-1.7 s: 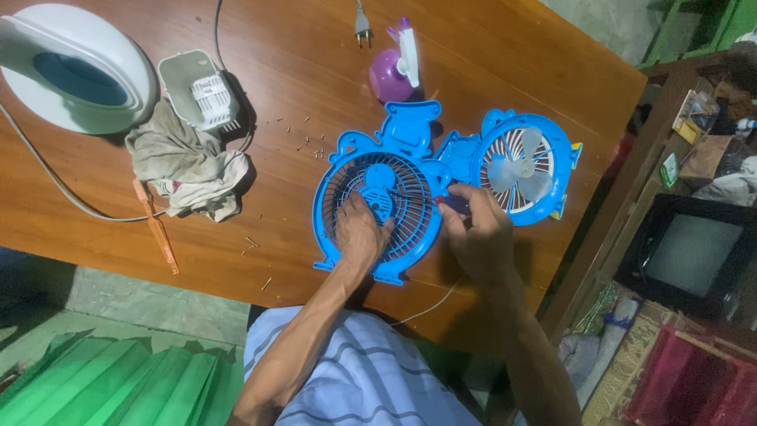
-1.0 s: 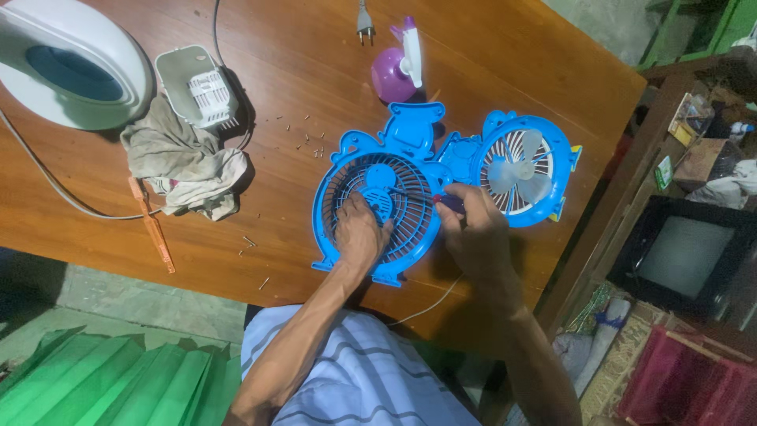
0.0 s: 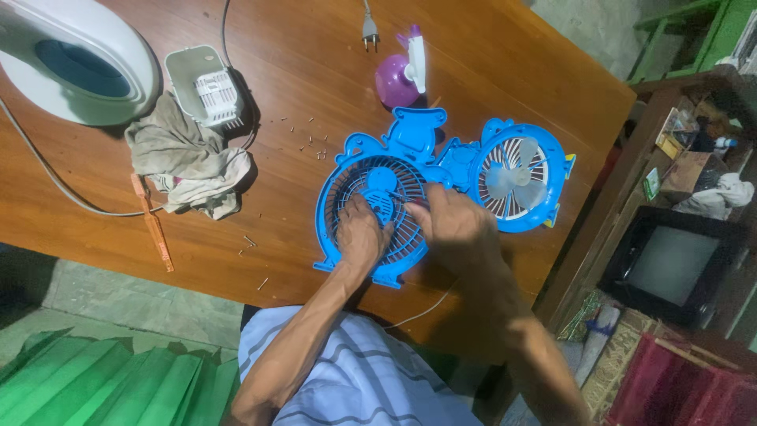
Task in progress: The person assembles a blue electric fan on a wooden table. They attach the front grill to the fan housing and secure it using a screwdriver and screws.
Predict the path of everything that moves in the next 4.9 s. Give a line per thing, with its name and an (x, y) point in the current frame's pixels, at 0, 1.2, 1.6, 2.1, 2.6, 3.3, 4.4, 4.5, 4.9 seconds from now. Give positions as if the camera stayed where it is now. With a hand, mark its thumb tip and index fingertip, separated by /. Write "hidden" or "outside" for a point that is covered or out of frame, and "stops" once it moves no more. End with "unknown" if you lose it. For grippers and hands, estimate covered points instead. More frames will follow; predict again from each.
purple-handled screwdriver: (416, 204) (416, 202) (417, 203) (420, 204) (418, 202) (420, 203) (433, 210) (434, 218) (382, 241)
left hand: (391, 226)/(354, 193) (390, 224)/(354, 192) (391, 224)/(354, 192) (390, 224)/(353, 191) (390, 225)/(352, 192) (390, 223)/(353, 191) (389, 224)/(357, 192) (367, 230)/(349, 209) (260, 242)/(256, 239)
right hand: (408, 208)/(427, 195) (411, 203)/(429, 200) (412, 202)/(441, 199) (412, 216)/(429, 205) (411, 200)/(446, 202) (411, 208)/(432, 198) (437, 219)/(451, 209) (443, 225)/(458, 216) (392, 247)/(398, 237)

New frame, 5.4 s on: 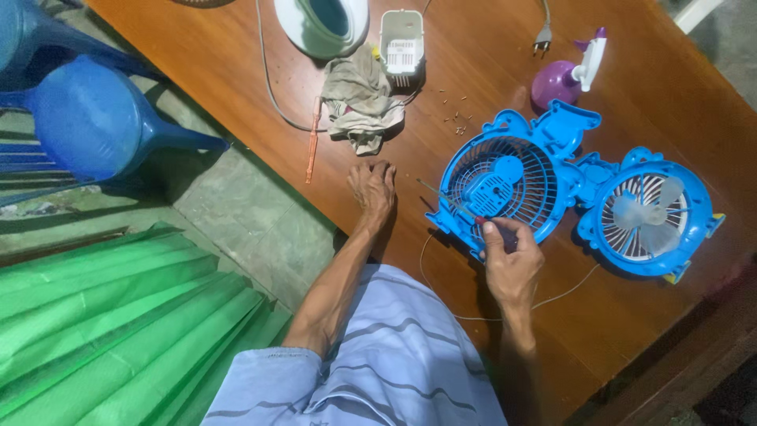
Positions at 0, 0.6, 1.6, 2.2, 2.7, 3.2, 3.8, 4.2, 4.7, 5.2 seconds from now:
purple-handled screwdriver: (481, 221) (516, 238) (575, 278) (573, 282) (568, 279) (584, 267) (608, 242) (602, 206) (600, 189) (595, 183)
small silver screw: (370, 169) (401, 170) (470, 200) (467, 207) (467, 212) (493, 211) (526, 194) hidden hidden hidden
left hand: (393, 169)/(387, 162) (404, 171)/(400, 174) (456, 193)/(463, 194) (456, 200)/(463, 200) (458, 205)/(464, 206) (467, 204)/(473, 207) (476, 199)/(468, 185) (518, 224)/(498, 171) (515, 219)/(492, 178) (515, 219)/(492, 178)
right hand: (488, 223)/(493, 222) (521, 241)/(523, 238) (588, 285)/(588, 275) (585, 288)/(584, 278) (579, 290)/(582, 278) (596, 282)/(610, 265) (615, 258)/(632, 246) (607, 216)/(623, 203) (602, 198)/(613, 187) (596, 193)/(606, 181)

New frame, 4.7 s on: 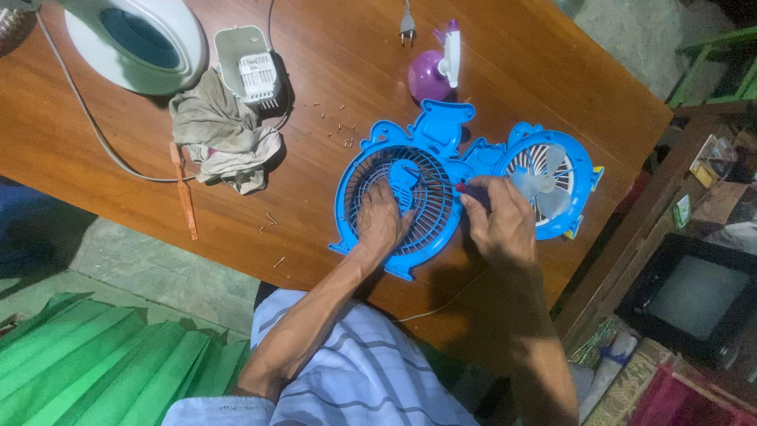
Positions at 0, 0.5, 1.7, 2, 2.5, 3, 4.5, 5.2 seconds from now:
purple-handled screwdriver: (461, 187) (456, 183) (428, 168) (426, 168) (429, 174) (431, 168) stops
right hand: (465, 196)/(472, 182) (458, 192)/(464, 179) (425, 173)/(446, 161) (419, 168)/(442, 152) (421, 176)/(450, 159) (425, 170)/(449, 159) (426, 160)/(454, 155) (422, 161)/(449, 150)

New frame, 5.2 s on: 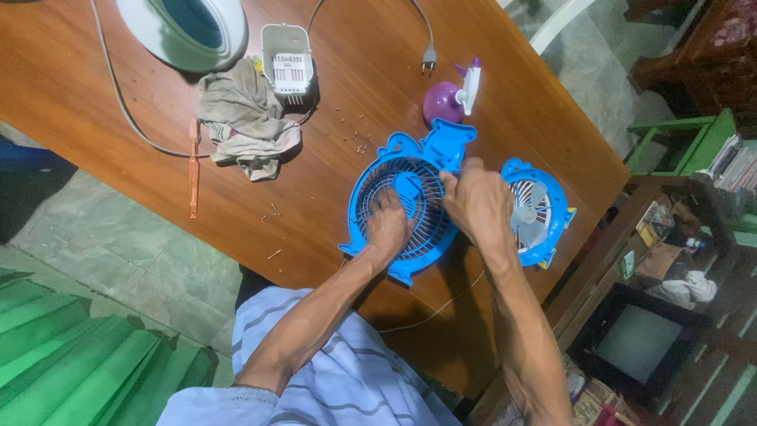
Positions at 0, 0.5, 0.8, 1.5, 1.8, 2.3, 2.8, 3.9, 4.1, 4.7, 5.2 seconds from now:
purple-handled screwdriver: (447, 178) (446, 180) (446, 179) (446, 180) (450, 181) (465, 212) (466, 210) (474, 210) (475, 210) (455, 211) (445, 210)
right hand: (443, 174)/(467, 170) (442, 182)/(458, 172) (443, 176)/(462, 174) (441, 181)/(457, 177) (446, 179)/(459, 179) (463, 211)/(473, 208) (463, 212)/(473, 209) (475, 208)/(484, 208) (476, 207)/(485, 209) (451, 215)/(460, 215) (440, 210)/(459, 211)

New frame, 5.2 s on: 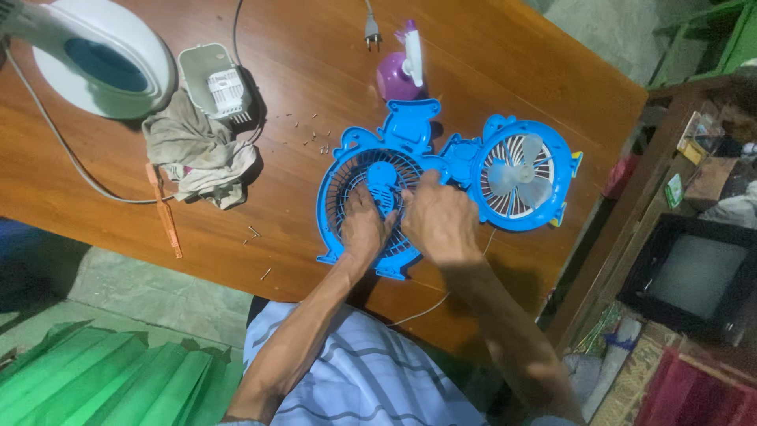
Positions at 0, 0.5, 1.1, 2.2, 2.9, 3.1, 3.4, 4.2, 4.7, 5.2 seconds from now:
purple-handled screwdriver: (410, 195) (410, 194) (415, 193) (403, 190) (438, 224) (427, 233) (398, 247) (370, 252) (383, 261) (431, 275)
small silver screw: hidden hidden hidden hidden hidden hidden hidden (254, 218) (272, 217) (329, 237)
left hand: (394, 215)/(357, 183) (395, 213)/(357, 183) (396, 213)/(358, 182) (393, 208)/(357, 179) (360, 226)/(349, 208) (280, 240)/(277, 233) (254, 237)/(249, 231) (242, 218)/(246, 214) (261, 219)/(271, 221) (317, 228)/(327, 235)
right hand: (404, 197)/(427, 193) (406, 194)/(429, 191) (409, 188)/(436, 193) (398, 195)/(414, 187) (448, 221)/(454, 219) (443, 234)/(441, 231) (413, 245)/(410, 241) (385, 253)/(385, 251) (401, 264)/(397, 259) (452, 274)/(446, 270)

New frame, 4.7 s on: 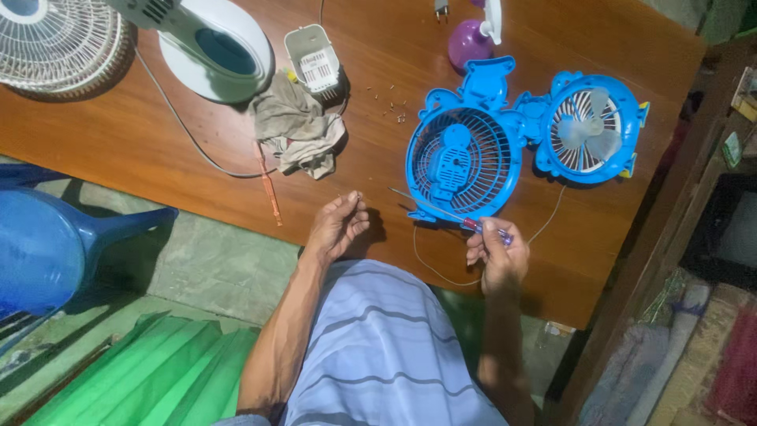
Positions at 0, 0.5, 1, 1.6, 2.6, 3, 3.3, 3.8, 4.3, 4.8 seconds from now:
purple-handled screwdriver: (471, 225) (519, 235) (526, 231) (514, 230) (510, 231) (513, 233) (519, 234) (552, 229) (563, 229) (561, 232)
small silver screw: (360, 195) (414, 209) (398, 206) hidden hidden hidden hidden hidden hidden hidden
small silver screw: (340, 203) (340, 203) (340, 203) (340, 203) (343, 196) (369, 200) (391, 203) (434, 209) (449, 216) (450, 220)
left hand: (351, 197)/(358, 199) (404, 201)/(411, 208) (396, 204)/(398, 214) (381, 206)/(376, 214) (354, 190)/(352, 205) (364, 189)/(356, 199) (374, 191)/(371, 198) (431, 216)/(431, 204) (444, 227)/(446, 219) (445, 227)/(448, 218)
right hand: (490, 224)/(484, 223) (541, 231)/(532, 230) (548, 226)/(538, 227) (533, 224)/(526, 225) (530, 225)/(524, 226) (533, 228)/(527, 228) (539, 230)/(532, 229) (578, 226)/(568, 224) (591, 224)/(579, 222) (588, 225)/(577, 225)

